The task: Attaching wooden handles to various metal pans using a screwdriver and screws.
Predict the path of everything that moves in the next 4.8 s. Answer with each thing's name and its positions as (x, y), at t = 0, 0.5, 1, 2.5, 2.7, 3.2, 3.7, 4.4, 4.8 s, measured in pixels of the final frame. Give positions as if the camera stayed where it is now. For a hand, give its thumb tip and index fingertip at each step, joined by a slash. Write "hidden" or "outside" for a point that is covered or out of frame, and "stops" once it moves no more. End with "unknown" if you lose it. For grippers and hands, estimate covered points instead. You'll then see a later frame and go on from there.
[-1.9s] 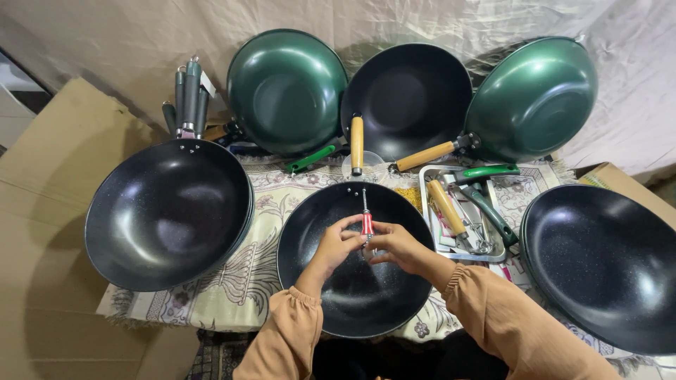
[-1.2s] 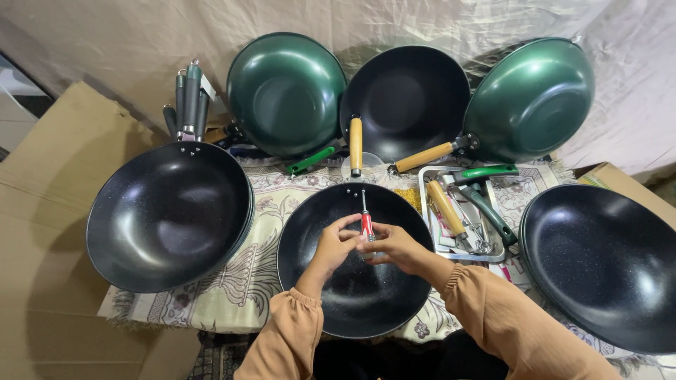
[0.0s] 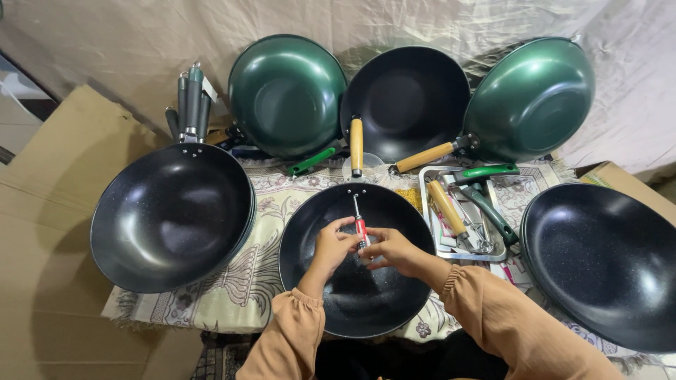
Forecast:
right hand: (353, 255)/(360, 231) (351, 251)/(360, 230) (350, 251)/(361, 230) (355, 233)/(360, 230) (354, 244)/(364, 234) (351, 249)/(361, 234) stops

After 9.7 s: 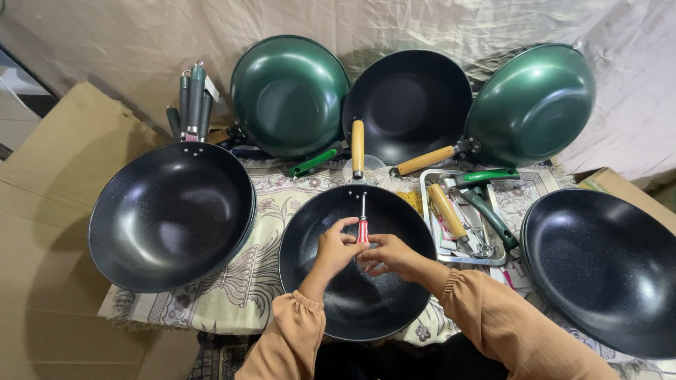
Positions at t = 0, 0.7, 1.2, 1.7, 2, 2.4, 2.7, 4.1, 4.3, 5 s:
red and white striped screwdriver: (362, 225) (362, 223) (363, 223) (364, 223) (363, 223) (365, 222) (364, 221) (371, 223) (382, 214) (449, 203)
left hand: (369, 246)/(359, 219) (368, 241)/(359, 218) (369, 242)/(359, 218) (369, 243)/(359, 217) (366, 240)/(358, 217) (363, 236)/(359, 218) (366, 238)/(359, 217) (375, 241)/(369, 220) (386, 233)/(384, 210) (444, 210)/(452, 197)
right hand: (355, 256)/(361, 241) (354, 250)/(361, 237) (354, 253)/(362, 239) (355, 252)/(363, 239) (353, 251)/(362, 237) (353, 248)/(362, 234) (355, 253)/(362, 235) (363, 258)/(366, 230) (378, 247)/(383, 223) (439, 211)/(452, 208)

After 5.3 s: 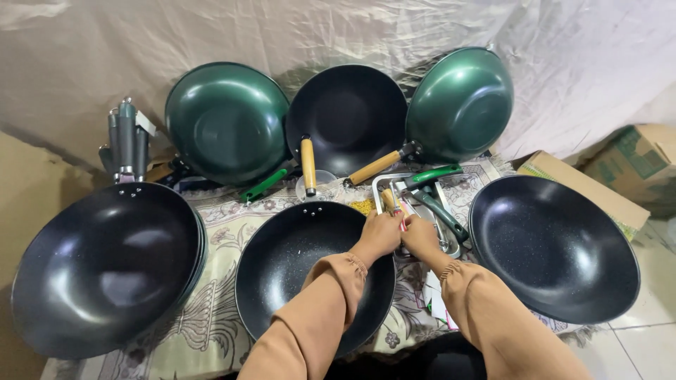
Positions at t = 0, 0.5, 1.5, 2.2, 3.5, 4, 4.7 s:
black speckled wok with wooden handle: (315, 280) (315, 280) (303, 289) (297, 301) (286, 290) stops
left hand: (398, 228)/(402, 216) (399, 226)/(395, 218) (365, 246)/(365, 223) (360, 266)/(358, 235) (354, 231)/(350, 225) (366, 223)/(368, 217) (358, 208)/(359, 210)
right hand: (393, 229)/(406, 225) (398, 223)/(401, 220) (393, 219)/(387, 201) (365, 230)/(367, 216) (370, 234)/(383, 240) (375, 210)/(377, 213) (367, 210)/(371, 209)

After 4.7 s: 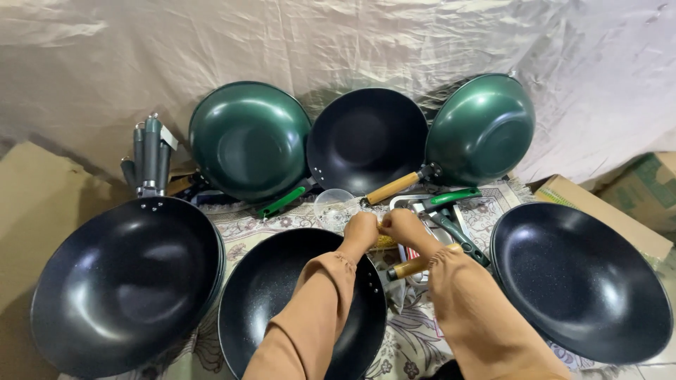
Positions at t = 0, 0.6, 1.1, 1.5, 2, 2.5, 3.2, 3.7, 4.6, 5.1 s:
small metal screw: (380, 224) (382, 214) (382, 210) (382, 209) (379, 206) (405, 209) (439, 221) (433, 217) hidden hidden
left hand: (372, 228)/(372, 230) (379, 219)/(381, 216) (378, 212)/(378, 210) (379, 208)/(381, 208) (381, 206)/(383, 206) (400, 221)/(398, 221) (428, 224)/(424, 228) (438, 213)/(431, 220) (420, 229)/(414, 229) (426, 228)/(423, 219)
right hand: (381, 231)/(385, 229) (386, 219)/(383, 213) (386, 212)/(384, 208) (385, 213)/(383, 208) (380, 208)/(378, 199) (408, 217)/(406, 205) (440, 226)/(441, 223) (432, 224)/(436, 220) (433, 217)/(437, 216) (434, 217)/(437, 216)

